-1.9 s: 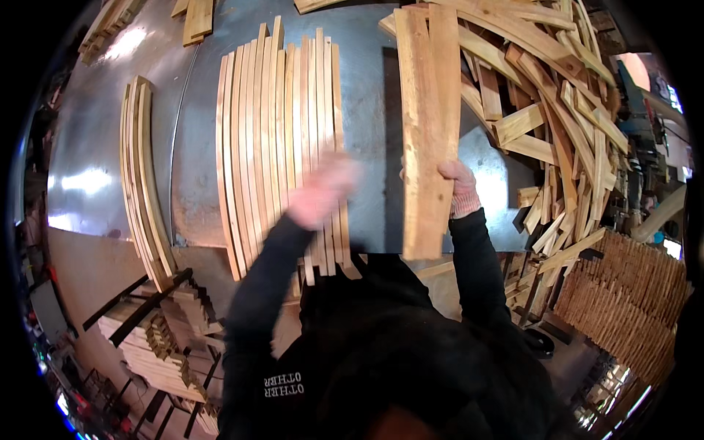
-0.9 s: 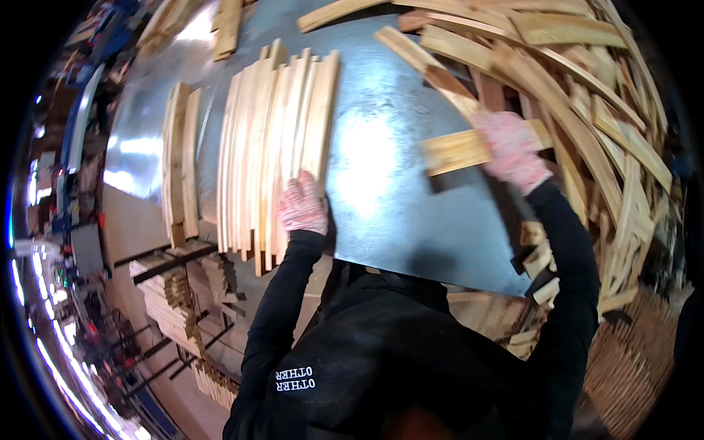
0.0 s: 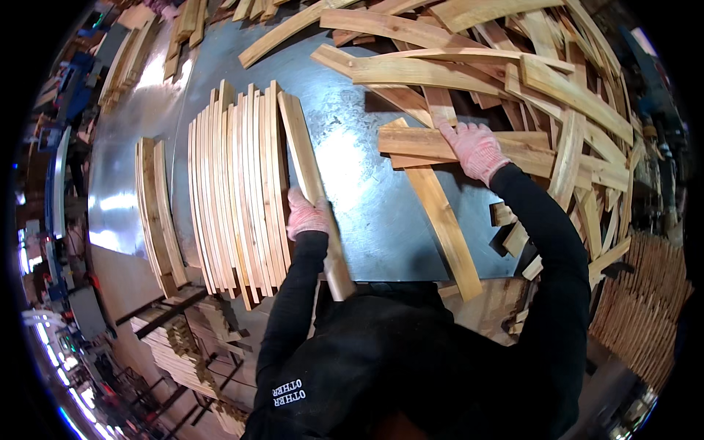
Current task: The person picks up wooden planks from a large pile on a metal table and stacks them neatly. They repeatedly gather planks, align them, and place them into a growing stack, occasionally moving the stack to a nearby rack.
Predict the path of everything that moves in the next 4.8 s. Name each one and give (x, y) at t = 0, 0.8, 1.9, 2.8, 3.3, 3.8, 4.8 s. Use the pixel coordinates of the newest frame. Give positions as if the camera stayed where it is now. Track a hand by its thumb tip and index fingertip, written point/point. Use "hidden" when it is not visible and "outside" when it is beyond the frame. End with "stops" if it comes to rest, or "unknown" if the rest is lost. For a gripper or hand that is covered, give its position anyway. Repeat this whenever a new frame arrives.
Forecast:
pair of wooden planks: (312, 192) (293, 184) (293, 184) hidden hidden hidden hidden
wooden plank: (438, 214) (333, 165) (303, 178) hidden hidden hidden hidden
wooden plank: (497, 153) (382, 178) (309, 173) (308, 185) hidden hidden hidden
wooden plank with dark patch: (391, 95) (391, 95) (370, 95) (325, 187) (299, 188) hidden hidden
short wooden plank: hidden hidden (427, 79) (427, 79) (401, 80) outside (334, 194)
curved wooden plank: hidden hidden (440, 61) (440, 61) (407, 49) outside (429, 179)
left hand: (320, 199)/(294, 188) (348, 240)/(342, 237) (320, 264)/(300, 240) (353, 243)/(322, 224) (321, 242)/(306, 219) (370, 181)/(314, 135) (309, 177)/(352, 181)
right hand: (469, 155)/(443, 116) (372, 128)/(353, 139) (375, 114)/(395, 89) (324, 148)/(332, 142) (411, 79)/(400, 62) outside (443, 172)/(397, 170)

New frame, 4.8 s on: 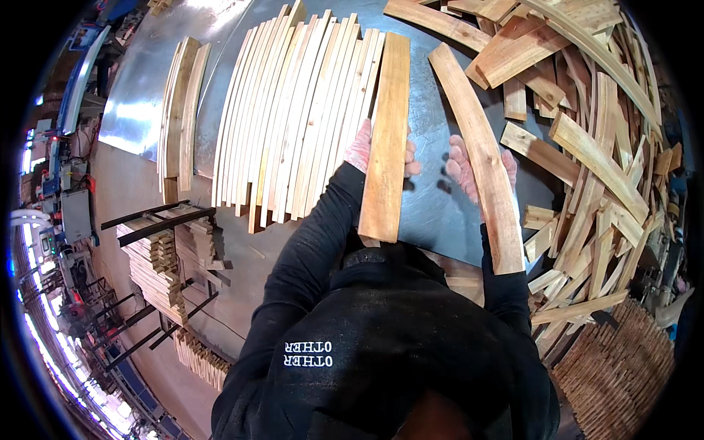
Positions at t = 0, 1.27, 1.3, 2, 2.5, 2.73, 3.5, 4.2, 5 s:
large stack of curved planks: (292, 119) (292, 119) (292, 119) (292, 119) (292, 119) (292, 119) (292, 119) (292, 119) (312, 121)
small bundle of curved planks: (181, 115) (181, 115) (181, 115) (180, 115) (185, 102) (179, 106) (122, 276) (132, 262) hidden
short wooden plank: (386, 137) (224, 15) (226, 11) outside outside outside hidden hidden hidden
curved wooden plank: (484, 156) (455, 129) (454, 138) (239, 70) (186, 105) hidden hidden hidden hidden
left hand: (366, 112)/(409, 130) (224, 50)/(217, 53) (225, 45)/(218, 47) (199, 135)/(187, 131) (183, 133)/(165, 125) (187, 136)/(169, 122) (126, 274)/(122, 285) (129, 250)/(124, 257) (258, 75)/(254, 68)
right hand: (505, 152)/(458, 136) (418, 150)/(442, 133) (418, 154)/(444, 139) (220, 74)/(227, 70) (192, 114)/(201, 113) (191, 113)/(200, 110) (163, 137)/(173, 128) (159, 198)/(163, 183) (360, 63)/(392, 66)

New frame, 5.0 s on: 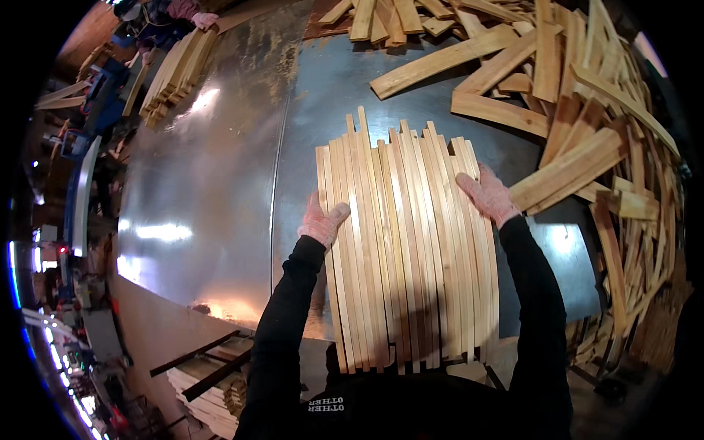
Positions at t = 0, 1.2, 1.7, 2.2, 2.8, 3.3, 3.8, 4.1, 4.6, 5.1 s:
large stack of curved planks: (407, 242) (357, 213) (298, 216) (238, 233) (269, 231) (209, 233) stops
yellowish wooden plank: (384, 231) (329, 224) (259, 222) (194, 233) (206, 252) (162, 346) (190, 428) (229, 409) hidden hidden
left hand: (343, 203)/(324, 192) (293, 256)/(295, 241) (224, 252)/(232, 237) (178, 234)/(180, 232) (187, 328)/(202, 315) (162, 335)/(173, 324) (210, 428)/(217, 434) (232, 413)/(237, 417) (243, 413)/(245, 415) (148, 321)/(142, 317)
right hand: (460, 176)/(478, 168) (422, 232)/(436, 192) (331, 249)/(359, 206) (240, 287)/(258, 259) (201, 166)/(203, 145) (161, 279)/(155, 261) (264, 237)/(256, 222) (247, 236)/(262, 226) (232, 249)/(263, 232) (257, 259)/(263, 243)

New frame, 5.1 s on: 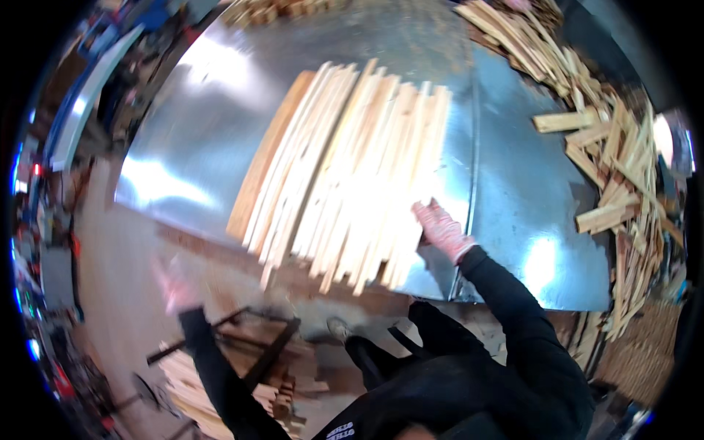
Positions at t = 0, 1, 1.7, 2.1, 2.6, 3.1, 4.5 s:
large stack of curved planks: (347, 176) (354, 178) (347, 157) stops
wide wooden plank: hidden (395, 190) (256, 423) outside (239, 418) (235, 417) hidden
left hand: (165, 286)/(151, 277) (339, 303)/(318, 300) (251, 429)/(233, 403) outside (250, 418)/(244, 424) (243, 420)/(244, 416) (227, 397)/(216, 395)
right hand: (414, 216)/(415, 202) (407, 82)/(419, 69) (431, 181)/(429, 167) (451, 190)/(456, 176) (442, 230)/(453, 208) (435, 235)/(440, 215) (430, 295)/(435, 276)

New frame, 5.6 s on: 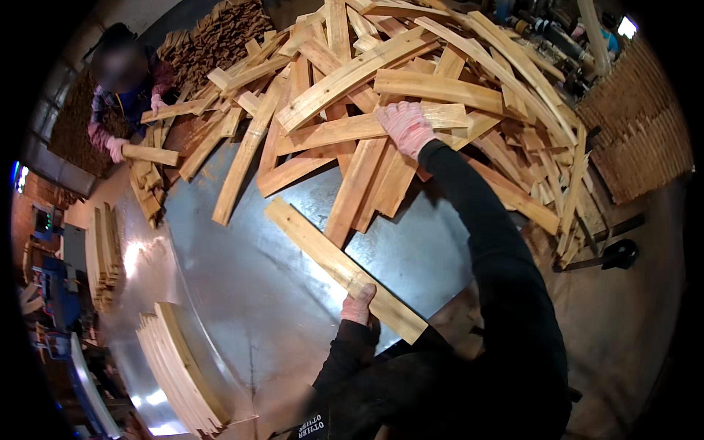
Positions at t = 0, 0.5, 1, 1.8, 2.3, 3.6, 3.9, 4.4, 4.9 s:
bunch of wooden planks: (343, 269) (348, 268) (397, 210) (430, 179) (404, 237) (246, 302) (244, 315) (257, 332) (257, 332)
wooden plank: (372, 126) (354, 269) (419, 204) (441, 172) (417, 236) hidden hidden hidden hidden
wooden plank: hidden hidden (570, 110) (467, 93) (417, 219) hidden hidden hidden hidden
pale wooden plank: hidden hidden hidden hidden hidden (341, 126) (350, 111) (294, 255) (263, 306)
wooden plank: hidden hidden hidden hidden hidden hidden (330, 116) (356, 104) (279, 305)
left hand: (369, 286)/(367, 284) (364, 261)/(362, 256) (440, 205)/(414, 200) (473, 194)/(464, 184) (428, 235)/(411, 225) (282, 332)/(244, 336) (289, 358)/(249, 357) (303, 284)/(324, 281) (317, 335)/(300, 341)
right hand: (385, 126)/(380, 109) (471, 100)/(477, 85) (568, 155)/(585, 145) (525, 163)/(529, 128) (510, 80)/(516, 71) (247, 306)/(250, 297) (342, 136)/(324, 129) (361, 131)/(329, 107) (386, 180)/(345, 185)

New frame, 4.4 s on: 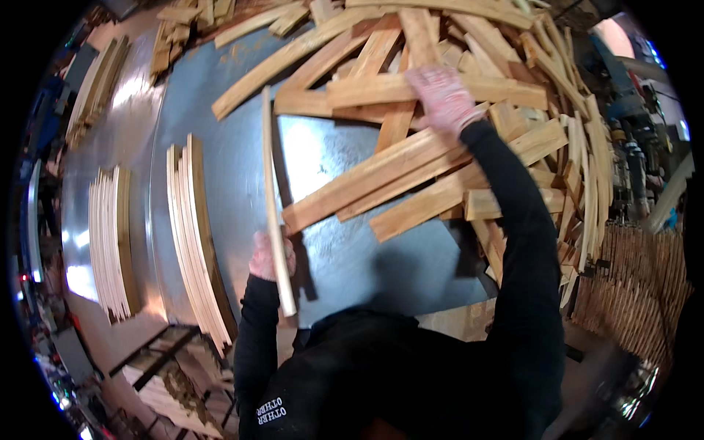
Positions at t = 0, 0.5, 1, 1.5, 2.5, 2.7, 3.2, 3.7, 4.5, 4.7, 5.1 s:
pale wooden plank: (274, 203) (216, 230) (219, 203) (260, 215) hidden hidden hidden hidden hidden hidden hidden
wooden plank: (438, 90) (233, 233) (203, 254) (203, 254) hidden hidden hidden hidden hidden hidden hidden
wooden plank: (380, 176) (382, 186) (315, 129) (294, 171) (131, 137) (113, 106) (121, 83) (121, 83) hidden hidden hidden
long wooden plank: hidden hidden hidden hidden outside (287, 10) (265, 191) (282, 221) (287, 247) (245, 248) (212, 251)
wooden plank: hidden hidden hidden hidden hidden hidden hidden (465, 191) (323, 229) (306, 225) (221, 250)
left hand: (267, 234)/(289, 238) (254, 281)/(236, 277) (250, 265)/(231, 257) (312, 278)/(305, 243) (142, 185)/(140, 187) (133, 131)/(126, 133) (268, 220)/(278, 216) (288, 241)/(283, 237) (294, 274)/(281, 270) (261, 272)/(241, 275) (198, 286)/(182, 288)
right hand: (422, 117)/(409, 72) (410, 180)/(368, 157) (289, 85)/(256, 89) (271, 169)/(287, 160) (337, 134)/(353, 55) (292, 135)/(328, 65) (284, 150)/(292, 136) (417, 203)/(400, 178) (343, 247)/(341, 235) (319, 242)/(326, 214) (236, 272)/(237, 242)

